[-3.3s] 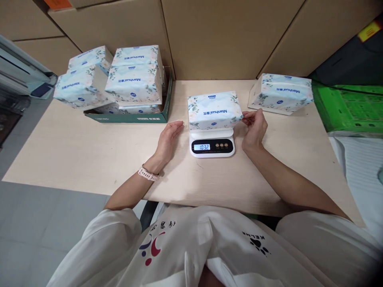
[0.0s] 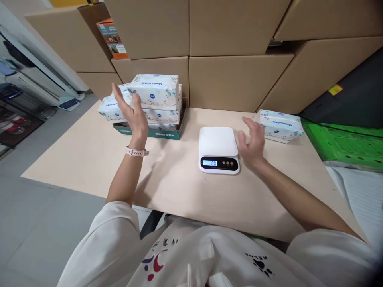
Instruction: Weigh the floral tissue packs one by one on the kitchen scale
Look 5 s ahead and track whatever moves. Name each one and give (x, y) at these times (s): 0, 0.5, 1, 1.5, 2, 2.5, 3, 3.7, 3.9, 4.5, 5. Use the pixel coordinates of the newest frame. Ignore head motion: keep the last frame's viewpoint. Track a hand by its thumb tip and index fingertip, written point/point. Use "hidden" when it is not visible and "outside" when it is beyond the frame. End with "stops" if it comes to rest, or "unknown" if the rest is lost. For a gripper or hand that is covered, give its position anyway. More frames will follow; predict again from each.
floral tissue pack: (279, 127) (279, 127) (257, 119) (222, 134) stops
left hand: (135, 91)/(114, 78) (261, 103)/(264, 106) (245, 114)/(256, 108) (189, 138)/(191, 133) (178, 141)/(185, 139) (177, 139)/(186, 138) (177, 139)/(186, 138) (178, 138)/(187, 137) (177, 138)/(187, 138) (177, 137)/(189, 138) (176, 135)/(193, 138)
right hand: (239, 133)/(240, 121) (315, 129)/(309, 125) (279, 134)/(273, 122) (264, 144)/(253, 137) (274, 144)/(256, 143) (277, 144)/(258, 142) (273, 142)/(254, 142) (270, 142)/(252, 142) (270, 143)/(252, 143) (265, 144)/(251, 143) (262, 147)/(246, 146)

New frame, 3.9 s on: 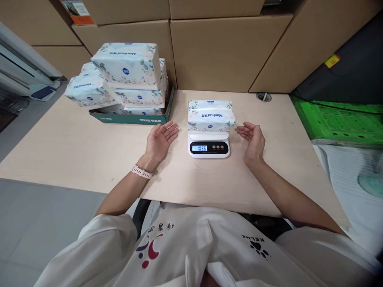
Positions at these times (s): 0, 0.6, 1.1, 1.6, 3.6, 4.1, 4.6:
floral tissue pack: (127, 65) (127, 65) (127, 65) (127, 65) (127, 65) (129, 68) (167, 61)
floral tissue pack: (211, 116) (211, 116) (211, 116) (211, 116) (135, 133) stops
left hand: (162, 123)/(174, 123) (162, 122)/(176, 123) (161, 119)/(181, 123) (161, 119)/(181, 121) (112, 133)/(112, 126) unknown
right hand: (261, 123)/(243, 125) (255, 125)/(241, 126) (252, 128)/(237, 128) (252, 127)/(237, 128) (145, 137)/(146, 125) (162, 61)/(159, 64) (198, 85)/(190, 69)

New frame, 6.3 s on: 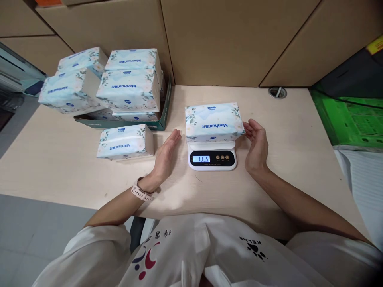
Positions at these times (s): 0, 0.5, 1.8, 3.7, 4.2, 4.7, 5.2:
floral tissue pack: (214, 122) (214, 122) (214, 122) (318, 111) (325, 104) (319, 101) (319, 101)
floral tissue pack: (125, 143) (125, 143) (125, 143) (125, 143) (125, 143) (131, 142) (203, 115)
left hand: (173, 138)/(179, 129) (172, 137)/(179, 132) (174, 139)/(179, 140) (290, 94)/(288, 102) (137, 129)/(135, 112) (108, 146)/(114, 142) (179, 133)/(183, 111)
right hand: (262, 128)/(248, 119) (261, 127)/(247, 120) (255, 128)/(239, 130) (288, 114)/(293, 100) (275, 102)/(276, 93) unknown

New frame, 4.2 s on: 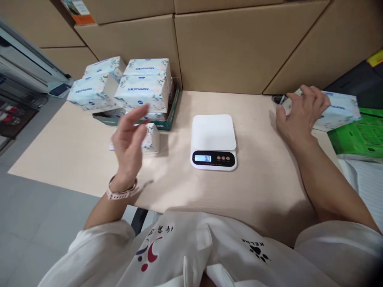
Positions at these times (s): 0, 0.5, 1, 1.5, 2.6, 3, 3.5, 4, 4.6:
floral tissue pack: (139, 140) (140, 138) (206, 116) (215, 123) stops
left hand: (148, 123)/(147, 109) (120, 139)/(125, 137) (183, 129)/(188, 112) unknown

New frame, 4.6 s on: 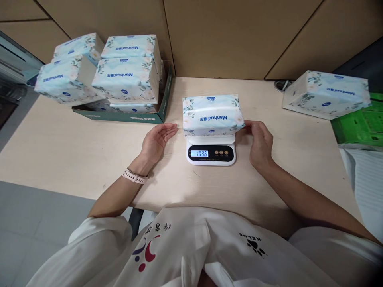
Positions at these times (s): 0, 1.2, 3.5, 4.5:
floral tissue pack: (126, 80) (126, 80) (197, 78) (213, 113)
left hand: (164, 124)/(171, 126) (166, 123)/(174, 127) (160, 98)/(171, 88) (164, 125)/(175, 121)
right hand: (254, 122)/(241, 126) (257, 126)/(248, 119) (240, 74)/(210, 75) (265, 119)/(248, 115)

